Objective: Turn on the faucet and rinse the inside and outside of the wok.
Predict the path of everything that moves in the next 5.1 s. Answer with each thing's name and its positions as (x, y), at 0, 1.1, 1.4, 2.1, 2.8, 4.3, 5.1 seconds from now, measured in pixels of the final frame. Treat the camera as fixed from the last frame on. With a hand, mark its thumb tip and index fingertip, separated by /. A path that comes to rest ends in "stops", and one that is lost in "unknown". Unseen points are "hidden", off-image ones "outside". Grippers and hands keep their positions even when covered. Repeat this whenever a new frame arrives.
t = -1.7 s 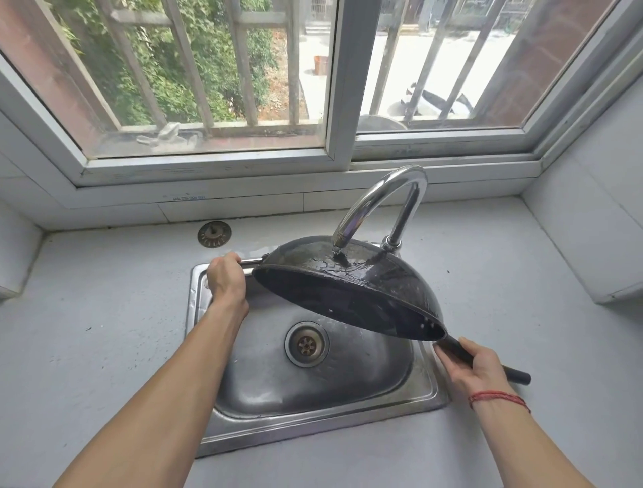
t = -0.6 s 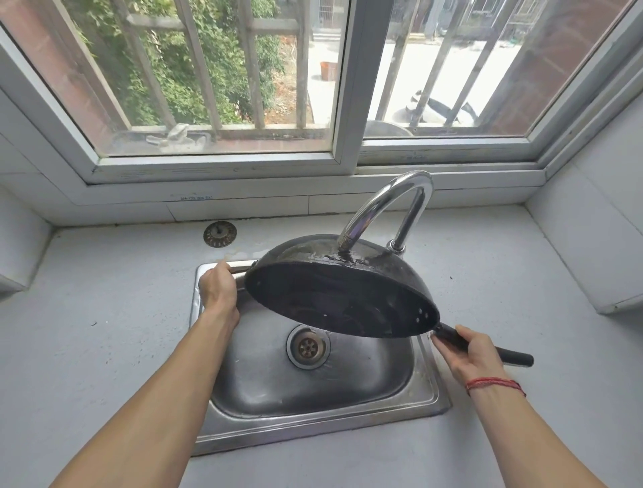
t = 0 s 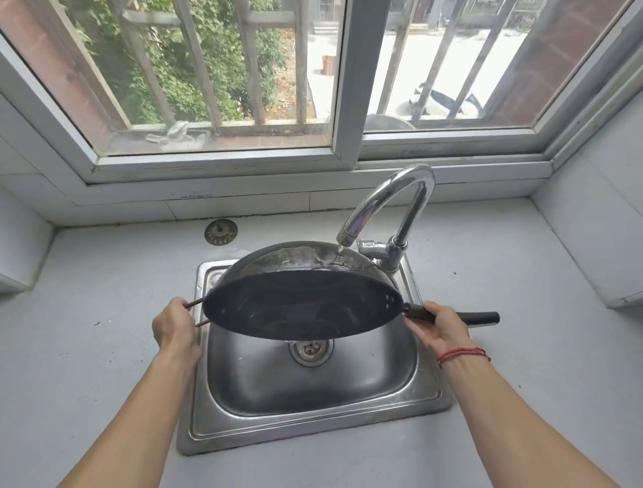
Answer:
black wok with long handle: (303, 293) (288, 291) (286, 290) (290, 319) (293, 346) stops
left hand: (186, 307)/(188, 310) (164, 300)/(169, 311) (159, 303)/(166, 302) (155, 311)/(169, 306) (171, 330)/(178, 328) (168, 327)/(178, 324) (170, 325)/(180, 324)
right hand: (417, 306)/(417, 307) (402, 280)/(407, 283) (402, 272)/(409, 278) (413, 275)/(417, 283) (407, 303)/(411, 311) (351, 229)/(354, 233) (366, 230)/(370, 227)

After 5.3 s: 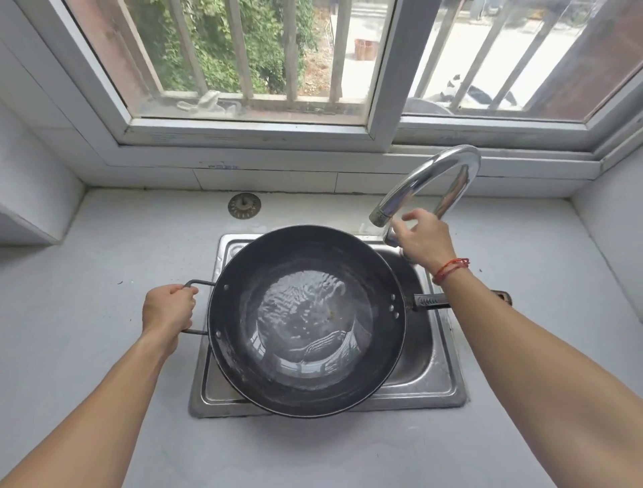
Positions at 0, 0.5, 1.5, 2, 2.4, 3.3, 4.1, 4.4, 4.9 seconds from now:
black wok with long handle: (307, 321) (306, 321) (305, 318) (302, 266) (299, 247) (294, 208) (289, 217) (288, 207) (283, 202)
left hand: (188, 294)/(198, 290) (190, 292)/(199, 289) (184, 293)/(191, 290) (164, 241)/(166, 253) (152, 237)/(152, 256) (139, 237)/(133, 249) (142, 243)/(135, 253) (143, 240)/(134, 250) (135, 235)/(126, 247)
right hand: (395, 218)/(402, 219) (430, 296)/(430, 318) (434, 293)/(429, 294) (439, 242)/(436, 251) (439, 241)/(437, 243) (454, 221)/(446, 211) (430, 228)/(427, 221) (428, 217)/(430, 212) (435, 216)/(433, 208)

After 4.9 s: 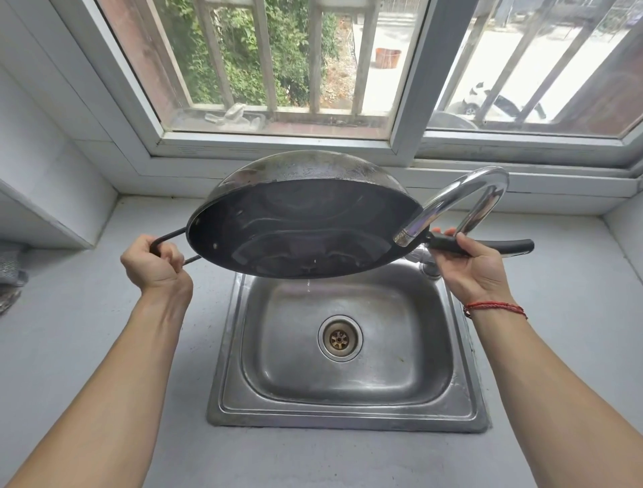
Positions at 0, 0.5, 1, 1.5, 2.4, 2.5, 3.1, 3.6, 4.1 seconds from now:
black wok with long handle: (306, 217) (306, 221) (300, 241) (297, 270) (313, 336) (315, 336) (345, 350) (369, 390) outside
left hand: (164, 246)/(156, 257) (166, 251)/(157, 262) (163, 270)/(154, 283) (152, 274)/(152, 287) (159, 317)/(171, 312) (160, 317)/(172, 312) (186, 325)/(201, 320) (211, 328)/(227, 326) (297, 353)/(311, 360)
right hand: (459, 236)/(457, 226) (451, 238)/(452, 230) (431, 245)/(439, 242) (433, 263)/(433, 261) (445, 293)/(448, 294) (449, 294)/(451, 294) (487, 308)/(490, 313) (541, 377)/(544, 381) outside

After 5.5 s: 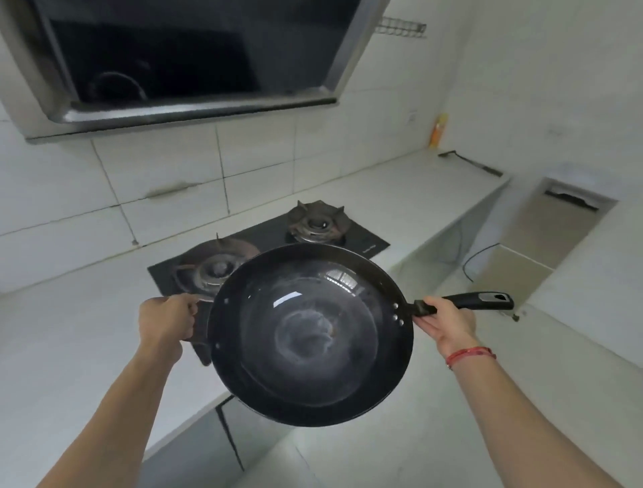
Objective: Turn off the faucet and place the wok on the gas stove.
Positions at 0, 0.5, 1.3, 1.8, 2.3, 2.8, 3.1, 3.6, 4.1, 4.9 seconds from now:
black wok with long handle: (310, 334) (428, 334) (472, 292) (447, 233) (400, 206) (370, 197) (358, 197) (337, 197) (329, 201) (328, 201)
left hand: (192, 305)/(195, 308) (331, 279)/(336, 281) (391, 248)/(395, 248) (378, 209)/(383, 208) (339, 200)/(344, 198) (321, 205)/(318, 205) (313, 214)/(298, 215) (289, 213)/(279, 212) (278, 214)/(267, 214) (276, 213)/(274, 215)
right hand: (424, 303)/(428, 303) (553, 337)/(559, 341) (573, 294)/(579, 298) (520, 226)/(522, 228) (443, 188)/(445, 189) (391, 171)/(394, 172) (377, 170)/(380, 170) (360, 172)/(364, 172) (356, 177)/(358, 178) (355, 174)/(357, 178)

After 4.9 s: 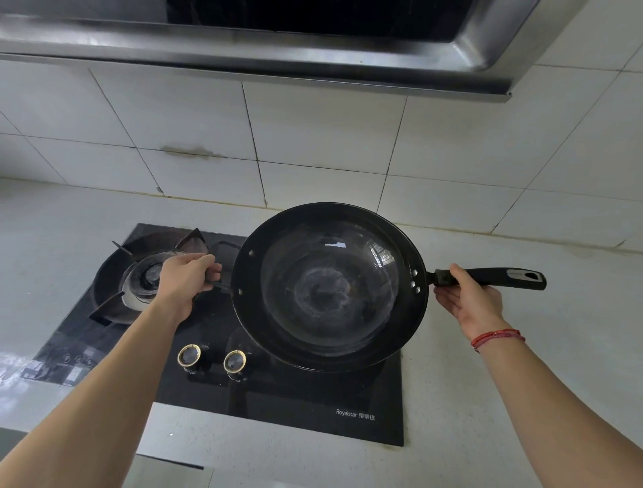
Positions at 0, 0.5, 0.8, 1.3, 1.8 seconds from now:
right hand: (449, 266)/(449, 275) (441, 277)/(446, 284) (442, 272)/(447, 278) (436, 272)/(437, 279) (435, 275)/(436, 281)

